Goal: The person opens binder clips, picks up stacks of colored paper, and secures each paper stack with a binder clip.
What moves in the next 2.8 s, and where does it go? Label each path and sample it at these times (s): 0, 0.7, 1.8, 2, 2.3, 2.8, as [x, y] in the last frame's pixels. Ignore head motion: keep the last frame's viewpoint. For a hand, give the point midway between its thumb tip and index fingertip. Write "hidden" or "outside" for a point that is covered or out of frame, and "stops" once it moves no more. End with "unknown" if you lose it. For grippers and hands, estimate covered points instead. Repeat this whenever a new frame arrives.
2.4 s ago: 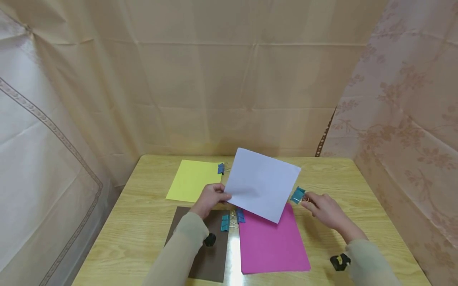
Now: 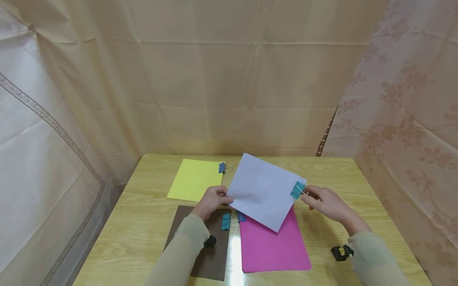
white paper stack: [265, 191] [266, 189] [262, 185] stops
teal binder clip: [298, 190] [298, 188] [292, 176] [288, 174] [282, 173] [276, 171]
left hand: [233, 199] [235, 198] [237, 196] [237, 195] [238, 193] [242, 187]
right hand: [301, 196] [300, 192] [307, 182] [306, 184] [306, 188] [306, 192]

